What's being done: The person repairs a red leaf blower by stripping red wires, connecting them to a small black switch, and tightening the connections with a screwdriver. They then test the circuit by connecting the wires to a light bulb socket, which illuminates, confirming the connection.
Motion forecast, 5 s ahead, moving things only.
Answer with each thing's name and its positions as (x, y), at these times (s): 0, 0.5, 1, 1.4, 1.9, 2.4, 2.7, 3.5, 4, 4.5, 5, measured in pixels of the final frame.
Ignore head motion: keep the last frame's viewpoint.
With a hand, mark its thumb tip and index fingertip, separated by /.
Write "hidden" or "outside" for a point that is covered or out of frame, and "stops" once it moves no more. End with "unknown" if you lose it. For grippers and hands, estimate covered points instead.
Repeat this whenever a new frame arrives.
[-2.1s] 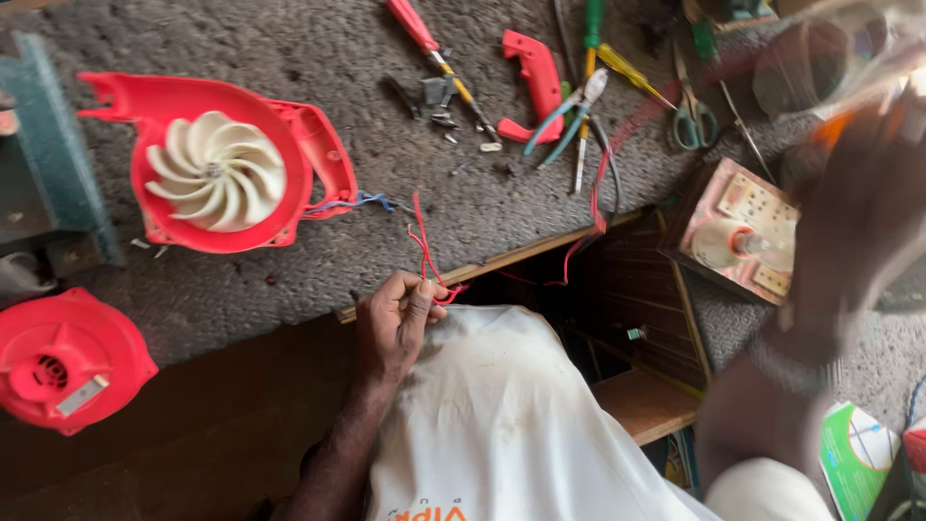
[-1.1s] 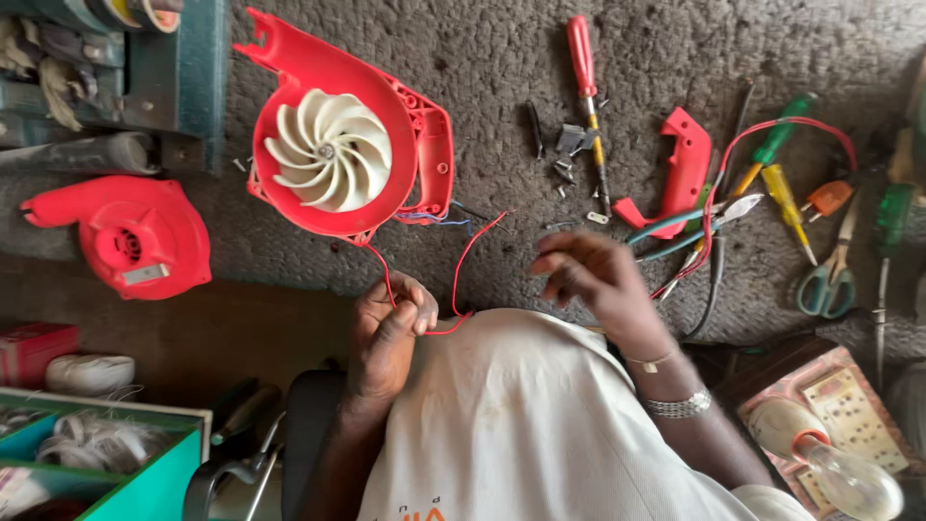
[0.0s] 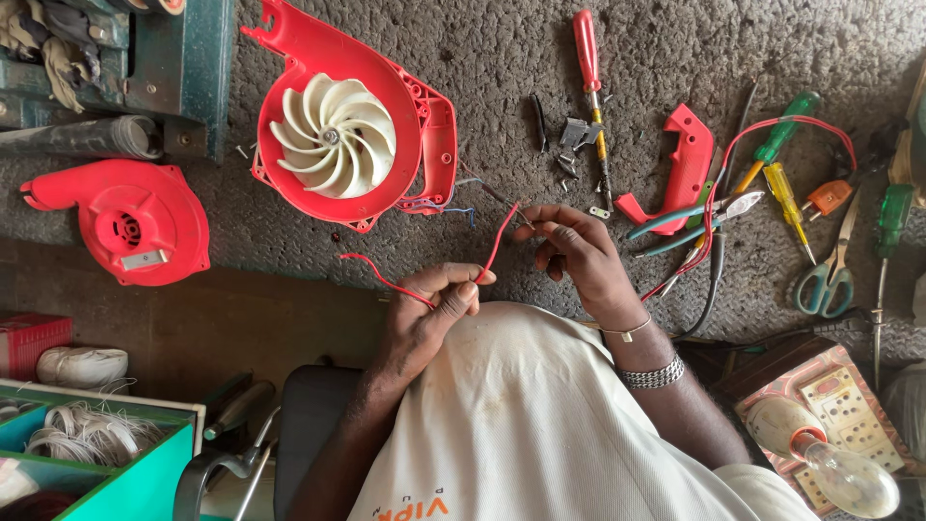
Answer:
red test lead wire: (456, 294) (471, 307) (449, 306) (443, 305) (452, 305) (461, 303) (467, 297) (452, 306) (450, 301) (454, 286) (502, 258)
short grey-green sleeved wire: (492, 194) (503, 206) (495, 192) (498, 203) (497, 212) (491, 219) (481, 230) (502, 186) (506, 181) (504, 187) (513, 199)
left hand: (471, 286)/(486, 279) (485, 312)/(497, 303) (462, 310)/(470, 302) (451, 292)/(467, 300) (472, 281)/(480, 276) (490, 277)/(490, 255) (487, 246)/(494, 227) (431, 282)/(446, 279) (392, 261)/(374, 309) (521, 248)/(504, 229) (522, 251)/(525, 239)
right hand: (549, 225)/(528, 216) (538, 196)/(511, 222) (521, 221)/(512, 223) (516, 232)/(517, 234) (516, 240)/(514, 242) (509, 243)/(510, 245) (503, 250)/(503, 250) (521, 208)/(520, 220) (523, 200)/(523, 212) (521, 207)/(524, 216) (542, 191)/(531, 200)

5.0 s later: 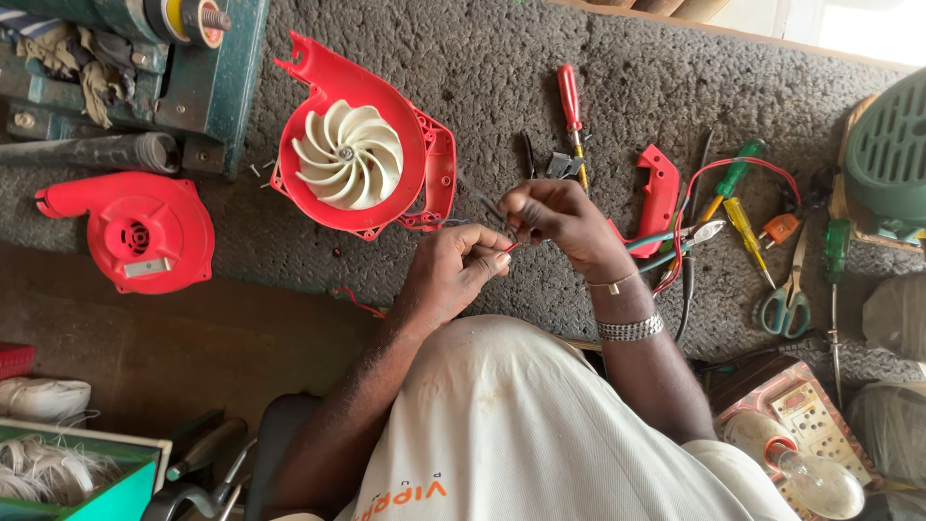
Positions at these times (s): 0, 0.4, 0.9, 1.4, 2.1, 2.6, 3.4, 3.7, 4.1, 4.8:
red test lead wire: (485, 265) (482, 262) (493, 264) (491, 279) (480, 291) (484, 284) (479, 282) (473, 291) (395, 314) (346, 311)
short grey-green sleeved wire: (493, 210) (485, 200) (495, 196) (500, 195) (497, 195) (483, 183) (483, 176) (487, 169) (487, 162) (472, 175)
left hand: (503, 258)/(505, 247) (495, 253)/(496, 231) (502, 261)/(504, 218) (507, 262)/(507, 221) (509, 239)/(504, 225) (504, 205)/(505, 220) (503, 197)/(498, 212) (488, 206)/(498, 204) (390, 277)/(383, 248) (335, 257)/(288, 248)
right hand: (519, 201)/(510, 211) (544, 241)/(531, 262) (535, 236)/(518, 262) (531, 240)/(520, 257) (527, 241)/(519, 252) (523, 241)/(527, 234) (542, 216)/(523, 205) (527, 186)/(522, 189) (527, 173)/(527, 169) (588, 153)/(588, 132)

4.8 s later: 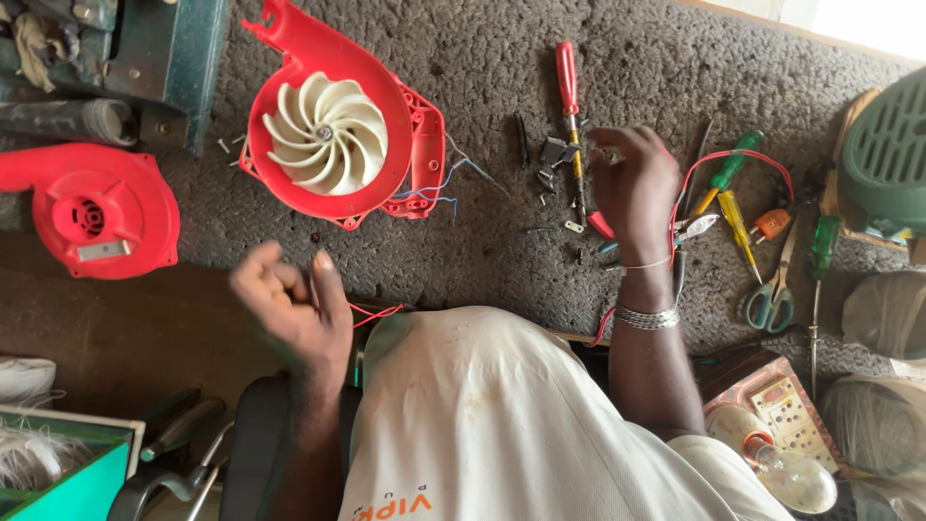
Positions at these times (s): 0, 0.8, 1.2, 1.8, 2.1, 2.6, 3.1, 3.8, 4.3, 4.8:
small black and grey switch: (556, 152) (491, 244) (485, 241) (481, 248) (486, 259) (499, 283) (525, 294) (520, 276) (507, 291) (519, 294)
left hand: (332, 255)/(282, 245) (482, 262)/(479, 244) (472, 265)/(468, 232) (465, 264)/(461, 228) (473, 276)/(464, 244) (492, 296)/(481, 273) (503, 324)/(503, 312) (482, 320)/(496, 307) (523, 364)/(502, 231) (532, 360)/(513, 241)
right hand: (596, 152)/(597, 130) (490, 251)/(498, 237) (504, 260)/(507, 226) (507, 258)/(508, 242) (511, 267)/(508, 245) (522, 278)/(523, 269) (552, 285)/(548, 265) (515, 314)/(528, 231) (496, 319)/(511, 247) (505, 329)/(514, 247)

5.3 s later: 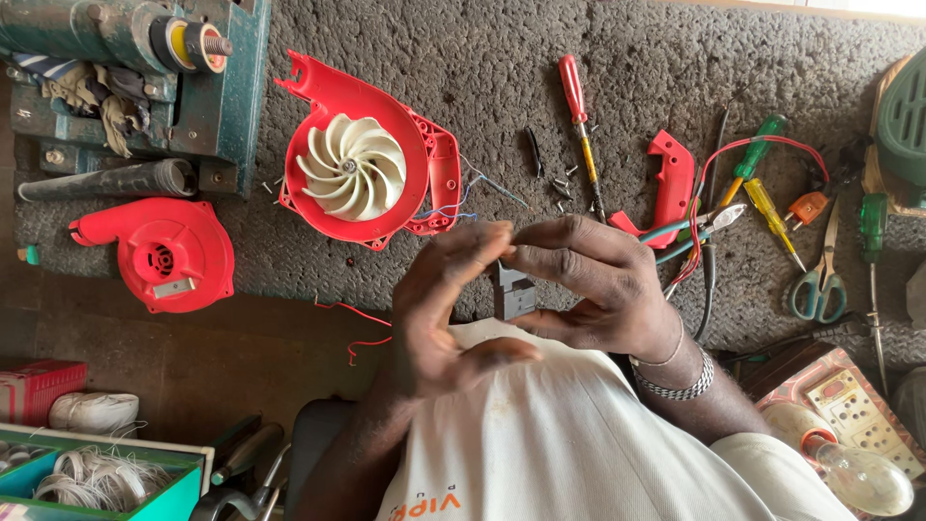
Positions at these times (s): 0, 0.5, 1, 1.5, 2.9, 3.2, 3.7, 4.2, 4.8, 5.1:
small black and grey switch: (512, 291) (501, 263) (493, 245) (487, 247) (489, 250) (484, 252) (486, 247) (487, 251) (534, 244) (507, 247)
left hand: (529, 343)/(498, 241) (496, 287)/(494, 249) (493, 264)/(488, 229) (490, 262)/(485, 223) (491, 270)/(489, 230) (489, 268)/(488, 233) (488, 264)/(483, 230) (486, 269)/(477, 231) (293, 326)/(290, 341) (388, 368)/(392, 359)
right hand: (511, 322)/(511, 250) (501, 303)/(498, 236) (499, 278)/(491, 221) (501, 271)/(485, 227) (498, 277)/(487, 226) (493, 276)/(479, 229) (497, 275)/(483, 225) (494, 274)/(495, 228) (526, 260)/(522, 232) (494, 280)/(490, 260)

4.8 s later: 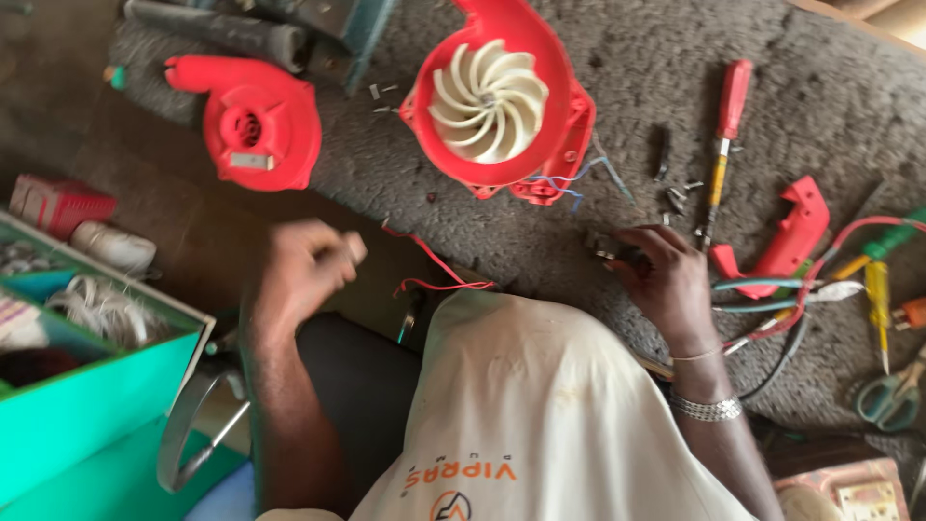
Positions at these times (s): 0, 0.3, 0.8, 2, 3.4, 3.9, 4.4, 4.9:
red test lead wire: (446, 274) (446, 274) (392, 277) (523, 322) (588, 336) (589, 345) (603, 346) (615, 344)
orange plug: (913, 314) (913, 314) (913, 314) (913, 314) hidden outside outside outside
small black and grey switch: (611, 249) (590, 243) (606, 223) stops
left hand: (366, 250)/(356, 263) (430, 321)/(433, 314) (383, 264)/(393, 254) (508, 291)/(527, 293) (589, 302)/(599, 308) (594, 294)/(603, 302) (603, 306)/(607, 313) (609, 353)/(614, 354)
right hand: (610, 263)/(618, 233) (580, 272)/(584, 250) (414, 309)/(396, 280) (762, 379)/(776, 384) outside outside outside (639, 374)/(632, 360)

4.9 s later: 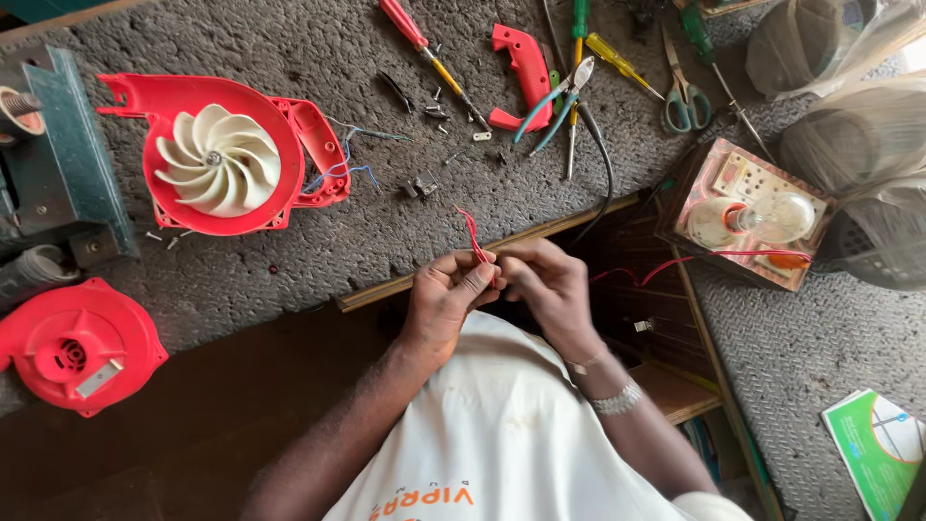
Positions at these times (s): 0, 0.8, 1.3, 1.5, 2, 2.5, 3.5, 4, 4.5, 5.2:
red test lead wire: (480, 258) (457, 285) (451, 276) (451, 277) (451, 260) (454, 256) (455, 252) (458, 248) (456, 244) (455, 253)
left hand: (488, 267)/(495, 264) (423, 260)/(432, 255) (422, 263)/(422, 253) (422, 265)/(425, 257) (419, 234)/(415, 233) (424, 217)/(418, 231) (424, 214)/(417, 230) (414, 207)/(408, 212) (411, 209)/(408, 214) (421, 212)/(415, 218)
right hand: (519, 262)/(509, 257) (482, 238)/(480, 240) (470, 239)/(462, 231) (467, 239)/(463, 229) (468, 207)/(467, 203) (459, 208)/(461, 201) (459, 202)/(459, 193) (468, 197)/(469, 192) (473, 196)/(470, 190) (460, 195)/(462, 193)

